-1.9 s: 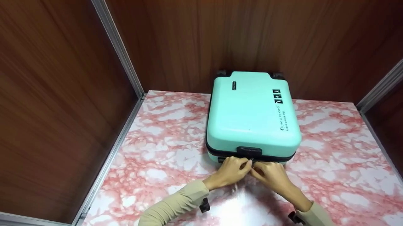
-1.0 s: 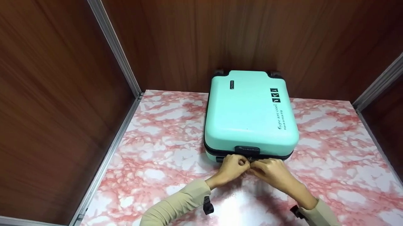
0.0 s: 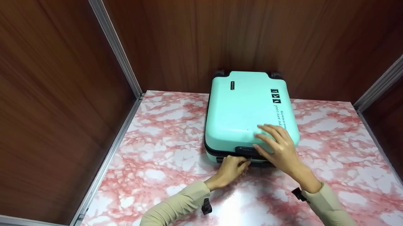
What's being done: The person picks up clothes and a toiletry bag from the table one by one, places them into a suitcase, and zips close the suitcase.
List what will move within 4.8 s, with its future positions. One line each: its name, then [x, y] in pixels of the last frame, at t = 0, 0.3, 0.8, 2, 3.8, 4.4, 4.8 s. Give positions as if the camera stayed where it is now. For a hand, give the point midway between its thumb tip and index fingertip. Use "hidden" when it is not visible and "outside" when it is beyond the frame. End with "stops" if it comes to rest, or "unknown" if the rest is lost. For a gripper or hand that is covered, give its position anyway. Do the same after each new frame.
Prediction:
left hand: [252, 162] [252, 162] [249, 162] [233, 159] [205, 150] [205, 148] [204, 143]

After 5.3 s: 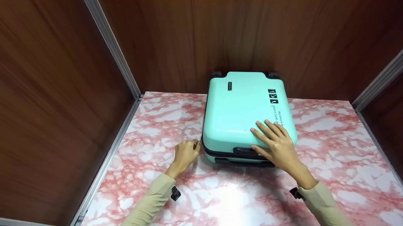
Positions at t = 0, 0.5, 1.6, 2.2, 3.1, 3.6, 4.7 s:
left hand: [202, 143] [202, 143] [202, 137] [202, 132] [202, 129] [203, 125] [205, 120]

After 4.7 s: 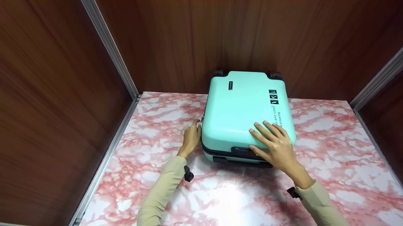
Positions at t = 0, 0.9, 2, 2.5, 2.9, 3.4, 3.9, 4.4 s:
mint green hard-shell suitcase: [247, 117] [250, 119] [246, 120] [246, 121] [245, 123] [245, 123] [243, 125] [242, 126]
left hand: [204, 121] [207, 123] [205, 135] [212, 115] [212, 121] [209, 117] [212, 124] [209, 124]
right hand: [253, 136] [266, 131] [286, 122] [287, 122] [287, 121] [289, 122] stops

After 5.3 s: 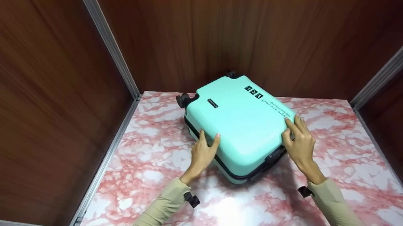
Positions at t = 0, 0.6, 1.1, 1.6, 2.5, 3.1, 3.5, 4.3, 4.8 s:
left hand: [213, 129] [197, 113] [191, 103] [191, 107] [191, 121] [192, 122] [194, 127] [186, 120] [194, 124]
right hand: [290, 120] [290, 128] [283, 137] [284, 136] [288, 128] [275, 143] [281, 138] [269, 145] [273, 140]

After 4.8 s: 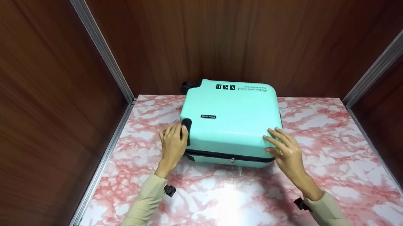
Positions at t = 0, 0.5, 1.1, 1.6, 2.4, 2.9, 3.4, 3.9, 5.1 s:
left hand: [188, 126] [192, 133] [207, 144] [207, 148] [228, 155] [239, 150] [234, 140] [230, 139] [230, 139]
right hand: [268, 139] [271, 139] [271, 133] [260, 140] [260, 136] [271, 128] [271, 125] [272, 129] [276, 136]

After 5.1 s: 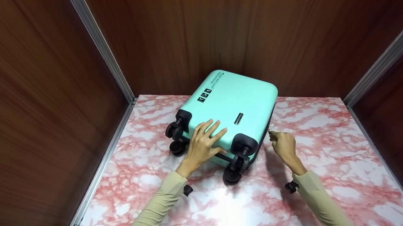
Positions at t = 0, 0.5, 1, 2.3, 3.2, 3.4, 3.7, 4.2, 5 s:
mint green hard-shell suitcase: [229, 117] [229, 117] [230, 117] [230, 116] [230, 116] [230, 116] [230, 116] [232, 114] [235, 112]
left hand: [230, 139] [231, 137] [236, 136] [238, 136] [244, 134] [244, 134] [245, 133] [250, 131] [256, 126]
right hand: [276, 136] [276, 136] [271, 142] [273, 140] [275, 139] [277, 140] [279, 142] [281, 138] [288, 151]

